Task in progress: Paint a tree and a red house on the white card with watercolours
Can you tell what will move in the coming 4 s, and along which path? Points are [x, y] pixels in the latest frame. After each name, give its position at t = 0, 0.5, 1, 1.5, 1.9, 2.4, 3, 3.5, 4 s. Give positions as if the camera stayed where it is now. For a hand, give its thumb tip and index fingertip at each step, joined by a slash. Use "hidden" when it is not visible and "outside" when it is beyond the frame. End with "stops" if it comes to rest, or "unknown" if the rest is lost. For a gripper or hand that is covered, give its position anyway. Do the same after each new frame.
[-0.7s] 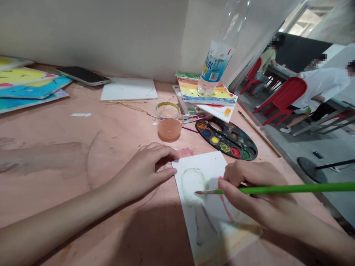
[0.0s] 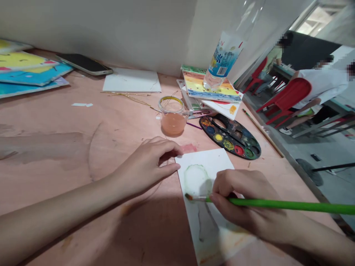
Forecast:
green-handled paintbrush: [270, 204] [286, 188] [287, 176] [288, 167] [288, 166] [287, 169] [274, 175] [273, 179] [272, 182]
right hand: [215, 190]/[235, 210] [233, 178]/[256, 199] [234, 168]/[250, 187] [227, 162]/[244, 178] [229, 160]/[246, 177] [228, 160]/[244, 178] [216, 171]/[228, 185] [214, 173]/[226, 186] [215, 177]/[229, 191]

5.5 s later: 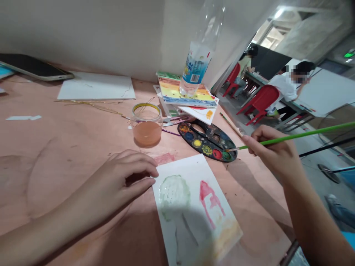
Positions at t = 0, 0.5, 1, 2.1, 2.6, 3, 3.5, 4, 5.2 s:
green-handled paintbrush: [290, 137] [275, 137] [272, 135] [274, 133] [268, 135] [295, 133] [246, 188] [245, 193] [245, 194]
left hand: [157, 176]/[157, 179] [152, 177]/[154, 174] [149, 173]/[146, 173] [150, 179]/[150, 173] [154, 179]/[153, 175] [160, 175]/[158, 178] [155, 179]/[159, 178] stops
right hand: [243, 136]/[256, 147] [240, 137]/[250, 145] [236, 131]/[249, 142] [237, 132]/[249, 142] [236, 131]/[242, 138] [244, 131]/[259, 140] [199, 190]/[208, 198] [197, 191]/[209, 204] [198, 190]/[209, 207]

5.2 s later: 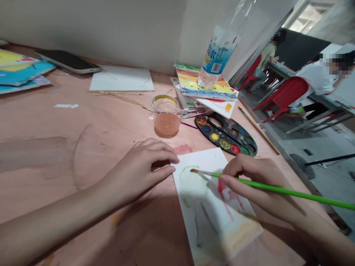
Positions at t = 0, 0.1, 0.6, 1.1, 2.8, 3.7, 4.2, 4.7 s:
green-handled paintbrush: [272, 188] [271, 200] [277, 202] [281, 201] [336, 128] [314, 130] [296, 130] [286, 164]
left hand: [175, 166]/[178, 165] [176, 165]/[178, 166] [175, 164]/[178, 164] [175, 164]/[178, 164] [175, 164]/[177, 163] [174, 165]/[176, 158] [173, 165]/[177, 158] [179, 167]/[180, 169]
right hand: [218, 180]/[229, 197] [219, 187]/[233, 203] [223, 192]/[236, 208] [226, 190]/[239, 208] [291, 119]/[299, 130] [269, 130]/[283, 136] [281, 119]/[273, 122] [250, 166]/[255, 158]

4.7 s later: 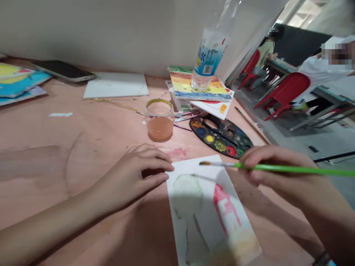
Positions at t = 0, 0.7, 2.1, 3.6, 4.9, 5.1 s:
green-handled paintbrush: [277, 168] [254, 226] [248, 215] [250, 207] [252, 211] [256, 198]
right hand: [241, 170]/[246, 162] [222, 211]/[224, 229] [215, 201]/[210, 214] [207, 196]/[209, 207] [218, 207]/[227, 222] [225, 193]/[236, 212]

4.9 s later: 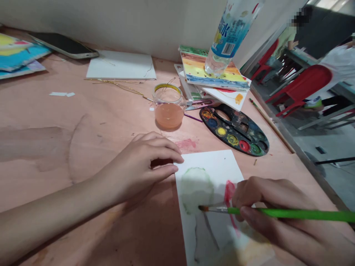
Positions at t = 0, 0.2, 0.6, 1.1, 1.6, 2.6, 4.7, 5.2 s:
green-handled paintbrush: [277, 213] [283, 200] [288, 190] [286, 200] [285, 196] [284, 190] [278, 229] [280, 223]
right hand: [233, 205]/[244, 221] [242, 191]/[254, 212] [242, 180]/[254, 205] [227, 200]/[241, 208] unknown

